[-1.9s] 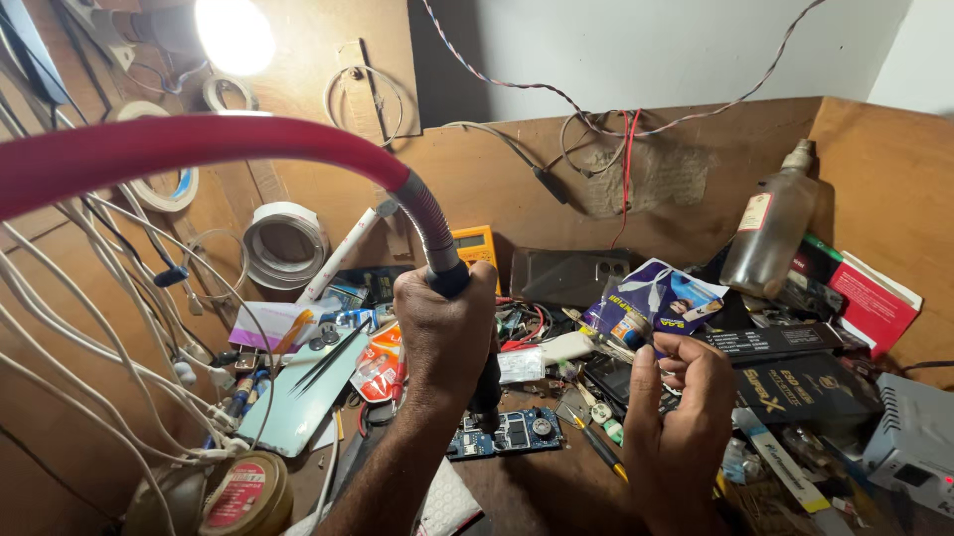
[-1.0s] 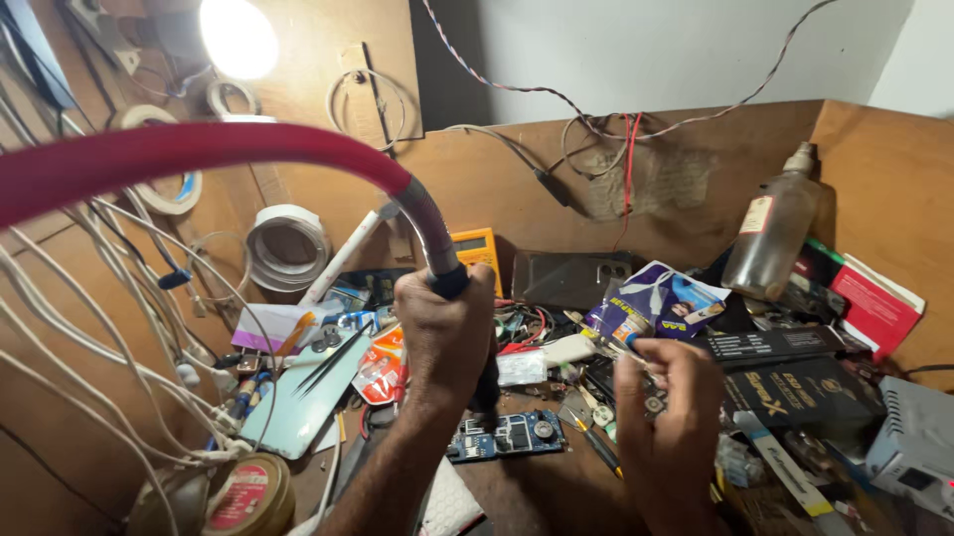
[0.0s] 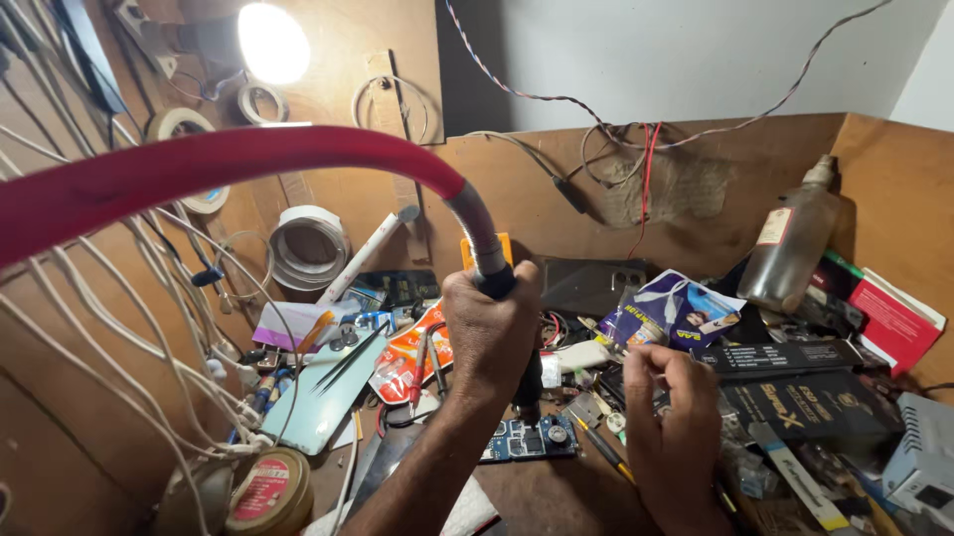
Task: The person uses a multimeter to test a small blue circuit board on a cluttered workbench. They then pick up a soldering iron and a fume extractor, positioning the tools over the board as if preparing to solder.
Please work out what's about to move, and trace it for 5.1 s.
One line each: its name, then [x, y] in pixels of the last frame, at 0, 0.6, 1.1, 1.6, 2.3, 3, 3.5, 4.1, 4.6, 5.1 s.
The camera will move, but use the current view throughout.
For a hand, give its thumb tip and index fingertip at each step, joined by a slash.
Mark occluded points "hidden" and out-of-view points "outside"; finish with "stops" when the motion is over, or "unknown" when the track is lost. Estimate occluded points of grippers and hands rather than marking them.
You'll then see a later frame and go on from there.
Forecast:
hot air gun with red hose: [496, 283] [487, 288] [463, 278] [495, 280] [489, 277] [487, 280] [469, 285] [464, 278] [491, 285] [478, 287]
left hand: [526, 263]/[527, 306] [510, 260]/[513, 309] [508, 254]/[511, 300] [520, 259]/[518, 302] [516, 256]/[515, 301] [511, 255]/[509, 304] [517, 261]/[513, 308] [509, 257]/[512, 303] [515, 262]/[516, 306] [521, 265]/[522, 308]
right hand: [631, 364]/[640, 358] [637, 352]/[646, 350] [636, 351]/[648, 347] [638, 348]/[650, 341] stops

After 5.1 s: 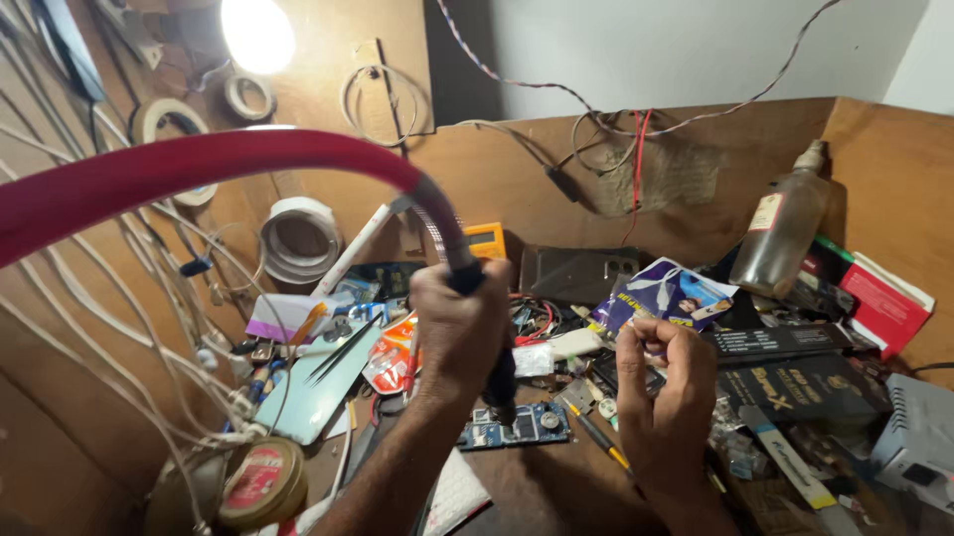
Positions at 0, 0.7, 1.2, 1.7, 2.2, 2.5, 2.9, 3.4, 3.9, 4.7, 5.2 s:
hot air gun with red hose: [465, 278] [471, 247] [463, 262] [479, 269] [454, 269] [450, 264] [457, 276] [464, 263] [479, 271] [451, 270] [474, 274]
left hand: [509, 256]/[510, 301] [501, 243]/[506, 277] [503, 257]/[507, 296] [505, 253]/[509, 290] [490, 260]/[501, 296] [495, 252]/[503, 286] [499, 257]/[505, 292] [494, 253]/[506, 291] [499, 260]/[505, 296] [488, 255]/[499, 292] [496, 260]/[501, 295]
right hand: [624, 337]/[639, 330] [621, 324]/[632, 337] [623, 333]/[634, 343] [624, 335]/[635, 342] [624, 336]/[637, 339] [625, 334]/[638, 341] [619, 338]/[632, 339] [622, 337]/[634, 343] [614, 343]/[628, 340] [618, 344]/[630, 342] [585, 360]/[594, 341]

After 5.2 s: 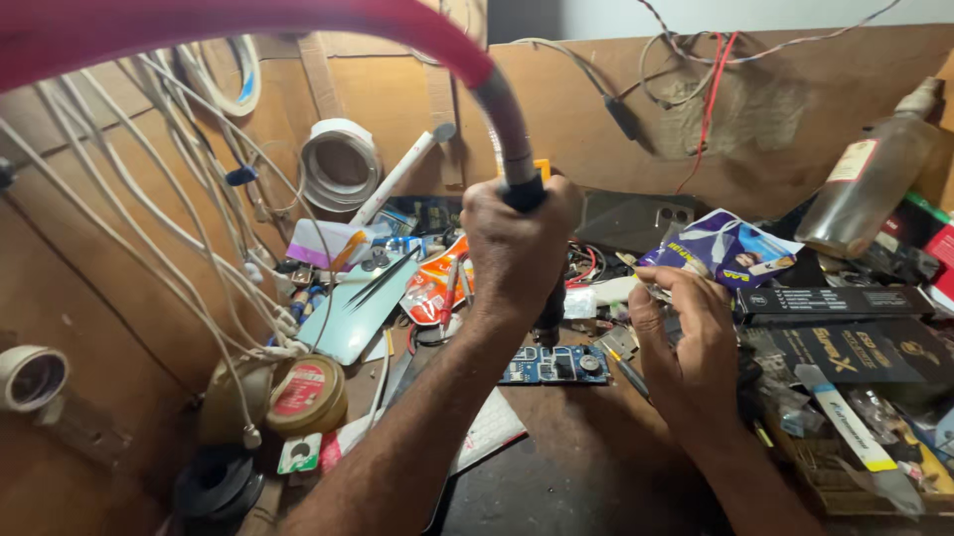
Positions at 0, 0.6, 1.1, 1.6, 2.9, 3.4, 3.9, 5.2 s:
hot air gun with red hose: [523, 195] [490, 191] [512, 193] [497, 194] [508, 180] [529, 206] [500, 188] [510, 199]
right hand: [635, 294]/[645, 277] [655, 281]/[663, 276] [656, 282]/[667, 281] stops

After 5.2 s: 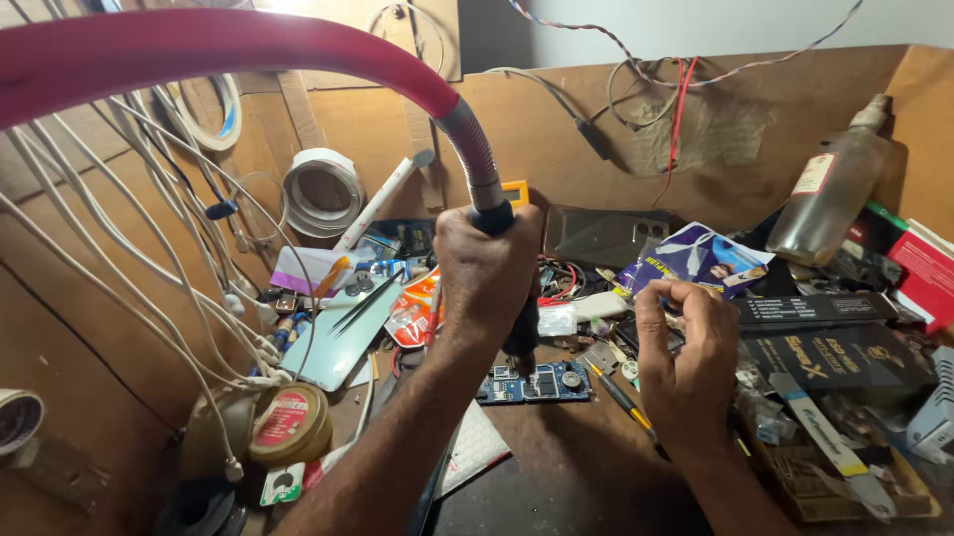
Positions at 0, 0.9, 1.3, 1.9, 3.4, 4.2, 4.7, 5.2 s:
left hand: [523, 202]/[525, 245] [537, 205]/[545, 244] [543, 203]/[549, 236] [515, 200]/[519, 238] [521, 204]/[527, 242] [535, 205]/[540, 243] stops

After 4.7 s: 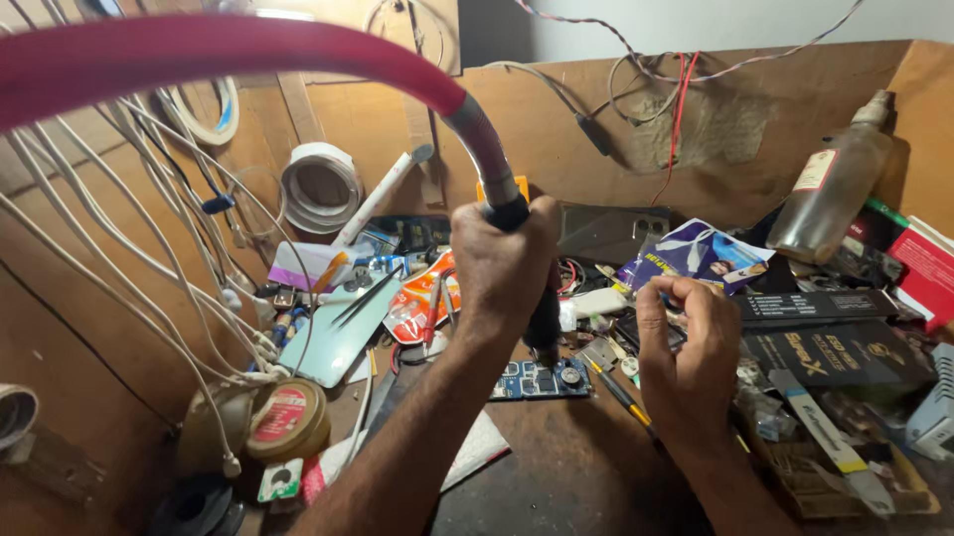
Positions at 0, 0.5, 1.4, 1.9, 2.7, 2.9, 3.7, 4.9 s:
hot air gun with red hose: [507, 214] [486, 220] [494, 215] [501, 208] [496, 204] [509, 216] [498, 209] [500, 214]

